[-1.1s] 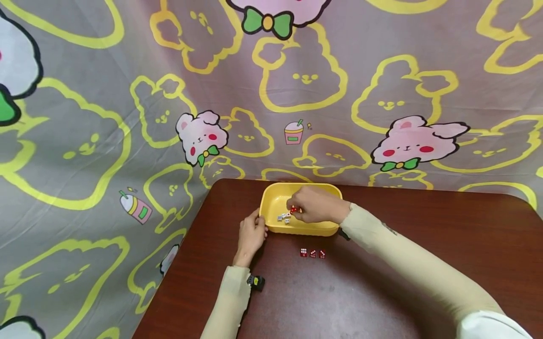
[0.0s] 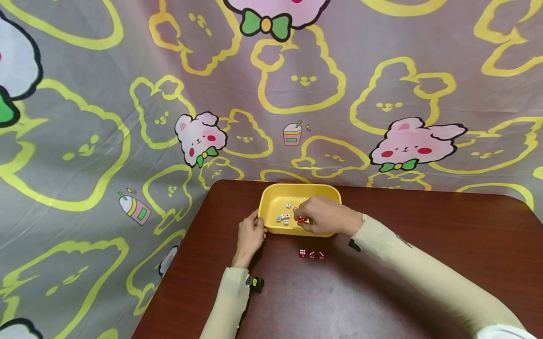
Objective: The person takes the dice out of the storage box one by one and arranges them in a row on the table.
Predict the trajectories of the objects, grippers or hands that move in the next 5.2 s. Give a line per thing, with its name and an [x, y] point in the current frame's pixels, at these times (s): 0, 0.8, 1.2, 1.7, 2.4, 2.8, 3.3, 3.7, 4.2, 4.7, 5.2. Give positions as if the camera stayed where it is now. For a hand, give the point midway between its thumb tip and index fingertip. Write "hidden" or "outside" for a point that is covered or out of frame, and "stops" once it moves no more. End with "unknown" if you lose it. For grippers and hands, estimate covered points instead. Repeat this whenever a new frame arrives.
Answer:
red die: [302, 220] [311, 229] [315, 232] [319, 236] [325, 245] [327, 248] [328, 251] stops
right hand: [301, 225] [311, 233] [314, 237] [320, 241] [326, 250] [329, 252] [331, 254] [332, 255] stops

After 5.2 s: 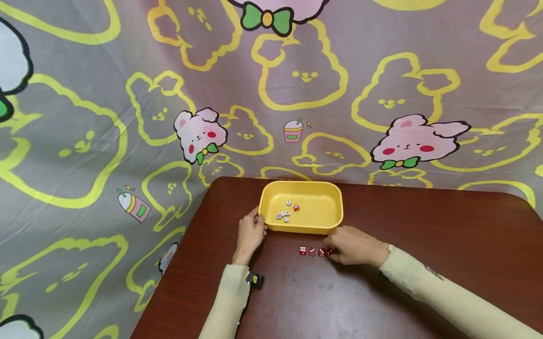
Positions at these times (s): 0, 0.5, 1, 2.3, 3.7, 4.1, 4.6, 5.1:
right hand: [332, 256] [331, 254] [326, 244] [314, 226] [298, 204] [295, 201] [292, 197] [289, 195]

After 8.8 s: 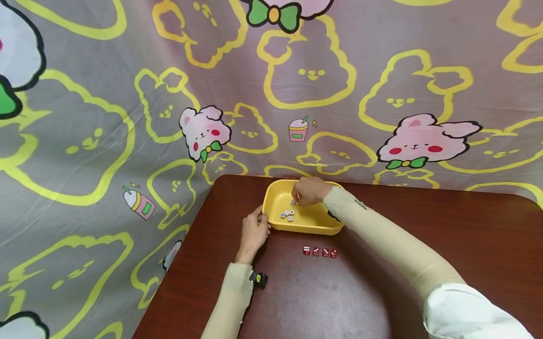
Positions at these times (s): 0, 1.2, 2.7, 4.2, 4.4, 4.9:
red die: [298, 201] [300, 202] [309, 216] [329, 232] [332, 235] [339, 242]
right hand: [299, 205] [300, 205] [309, 220] [329, 238] [333, 240] [339, 246]

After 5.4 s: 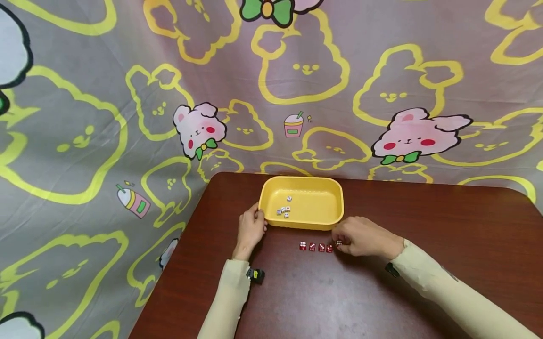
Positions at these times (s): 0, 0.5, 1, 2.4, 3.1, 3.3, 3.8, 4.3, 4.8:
right hand: [339, 247] [343, 249] [344, 250] [340, 250] [332, 243] [327, 241] [315, 232] [306, 224] [301, 214]

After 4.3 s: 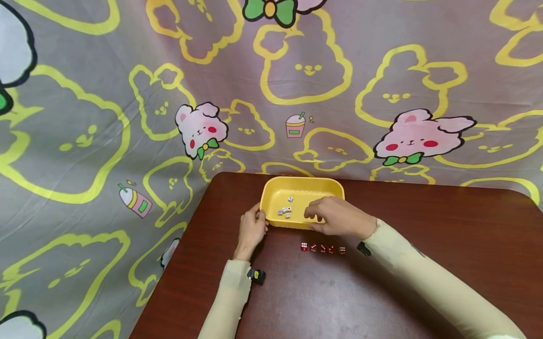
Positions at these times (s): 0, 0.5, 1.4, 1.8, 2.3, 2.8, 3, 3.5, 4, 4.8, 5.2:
right hand: [308, 225] [303, 215] [294, 201] [292, 197] [290, 194] [288, 194] [287, 196] [288, 197] [291, 199] stops

